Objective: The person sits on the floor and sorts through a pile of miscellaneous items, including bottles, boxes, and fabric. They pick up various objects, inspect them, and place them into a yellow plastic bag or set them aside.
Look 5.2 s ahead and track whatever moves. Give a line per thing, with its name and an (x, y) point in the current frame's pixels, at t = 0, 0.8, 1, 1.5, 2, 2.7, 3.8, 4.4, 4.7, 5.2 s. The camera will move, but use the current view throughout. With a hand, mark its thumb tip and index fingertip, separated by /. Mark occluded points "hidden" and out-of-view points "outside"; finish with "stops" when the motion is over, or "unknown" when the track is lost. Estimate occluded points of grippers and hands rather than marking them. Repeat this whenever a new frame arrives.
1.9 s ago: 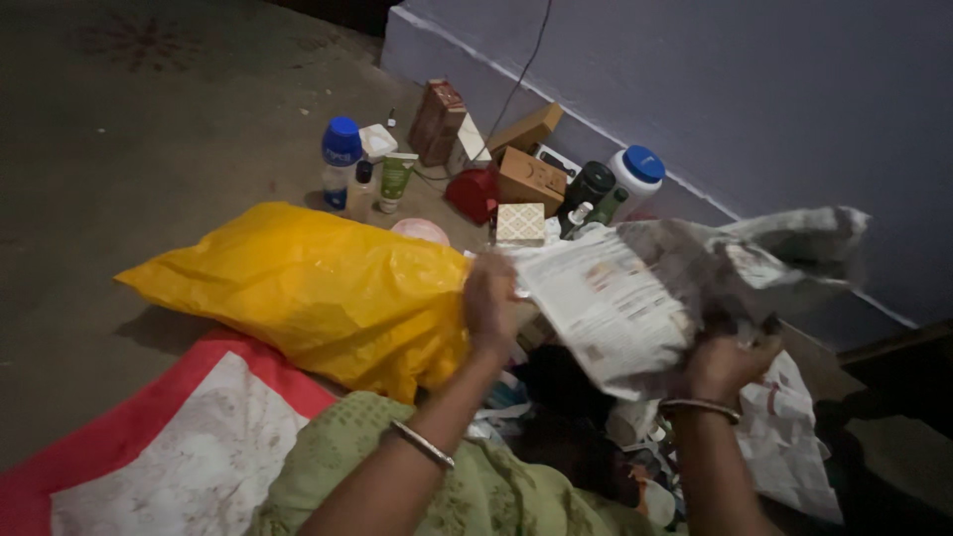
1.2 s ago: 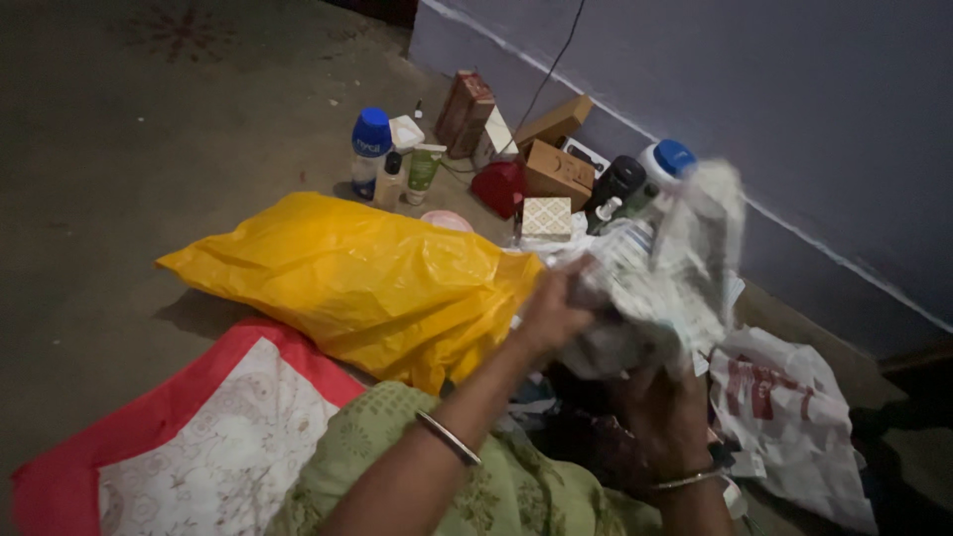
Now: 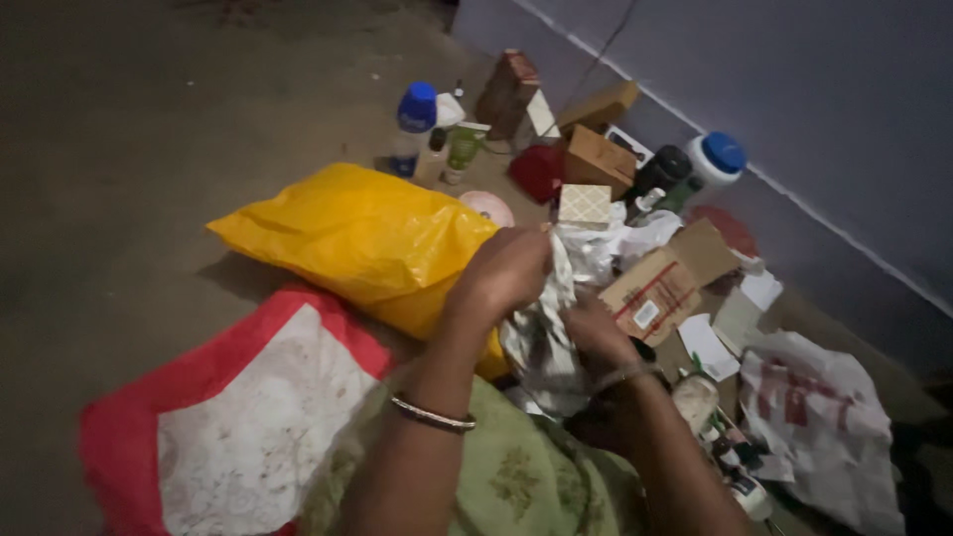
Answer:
yellow plastic bag: (380, 246) (372, 240) (367, 239) (378, 236) (365, 243) (399, 247) stops
black cloth piece: hidden (619, 360) (619, 360) (619, 360) (619, 360) (619, 360) (651, 364) (620, 314) (616, 311) (778, 363)
left hand: (532, 273)/(542, 266) (520, 262)/(556, 241) (522, 257)/(547, 238) (544, 288)/(551, 257) (532, 249)/(541, 219) (627, 327)/(642, 317) (640, 359)/(651, 320) (634, 286)/(641, 295) (614, 279)/(613, 283) (568, 276)/(567, 277)
right hand: (557, 311)/(549, 298) (473, 282)/(466, 261) (480, 281)/(472, 257) (495, 268)/(470, 252) (505, 309)/(491, 297) (679, 384)/(675, 375) (713, 358)/(717, 339) (658, 365)/(678, 338) (694, 356)/(691, 354) (841, 377)/(846, 374)

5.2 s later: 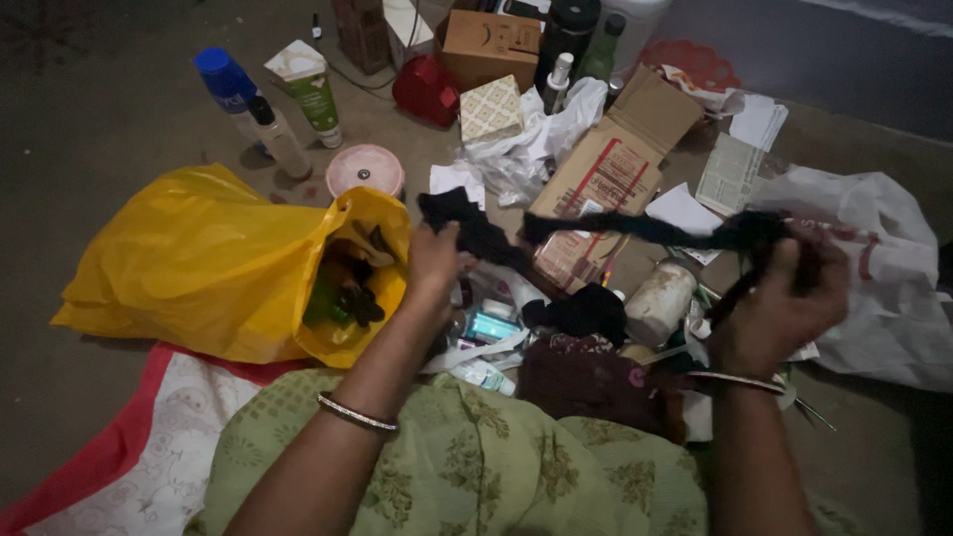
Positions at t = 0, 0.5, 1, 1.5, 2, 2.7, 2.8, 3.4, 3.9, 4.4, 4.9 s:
yellow plastic bag: (235, 271) (235, 271) (235, 271) (218, 279) (212, 277) (257, 263) (255, 262) (282, 259) stops
black cloth piece: (730, 235) (595, 259) (561, 277) (515, 277) hidden hidden hidden hidden hidden hidden hidden
black cloth piece: (471, 226) (514, 265) (536, 270) (561, 276) (561, 276) (561, 276) (561, 276) (561, 276) (560, 279) (567, 279) (554, 283)
left hand: (456, 222)/(460, 222) (508, 239)/(497, 231) (534, 285)/(525, 266) (415, 238)/(414, 219) (326, 229)/(338, 211) (365, 224)/(370, 135) (372, 217)/(375, 133) (486, 241)/(485, 222) (518, 298)/(527, 276) (518, 302)/(526, 283) (550, 314)/(541, 234)
right hand: (785, 241)/(791, 235) (573, 292)/(601, 238) (516, 326)/(544, 253) (463, 291)/(470, 263) (341, 276)/(345, 260) (443, 276)/(439, 270) (486, 294)/(476, 287) (605, 294)/(603, 285) (576, 309)/(579, 288) (566, 324)/(577, 293) (584, 290)/(574, 270)

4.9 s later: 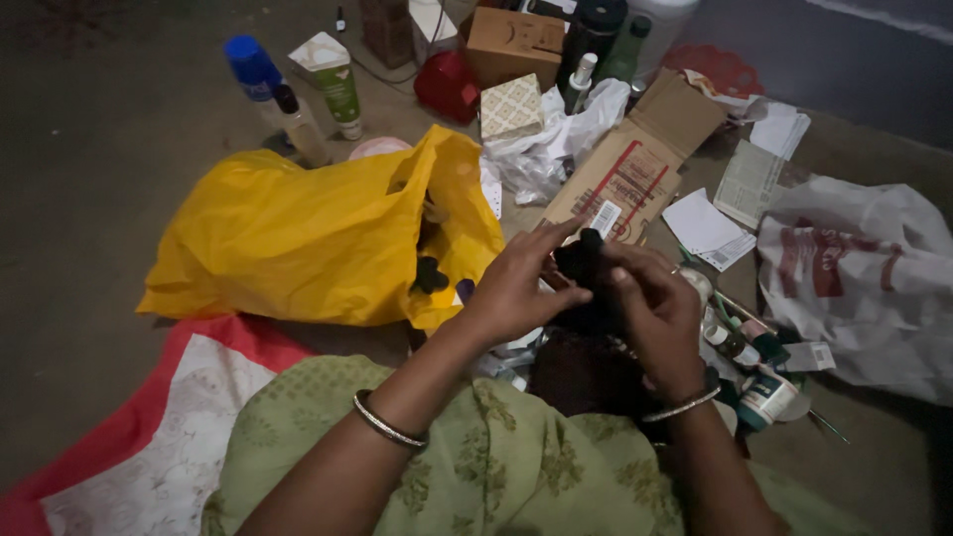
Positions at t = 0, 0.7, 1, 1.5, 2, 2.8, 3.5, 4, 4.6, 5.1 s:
black cloth piece: (585, 268) (548, 252) (558, 271) (577, 265) (549, 244) (500, 251) (457, 256) (435, 274) hidden hidden
left hand: (583, 296)/(576, 217) (540, 221)/(546, 211) (559, 252)/(566, 238) (573, 281)/(562, 238) (532, 255)/(529, 227) (444, 208)/(417, 186) (568, 272)/(567, 261) (553, 266)/(544, 255) (460, 231)/(461, 207) (449, 235)/(448, 167)
right hand: (617, 273)/(607, 253) (590, 298)/(595, 281) (553, 322)/(567, 268) (588, 288)/(590, 266) (599, 277)/(588, 259) (599, 270)/(586, 258) (604, 276)/(600, 265) (667, 274)/(670, 269) (658, 277)/(663, 273) (656, 284)/(683, 261)

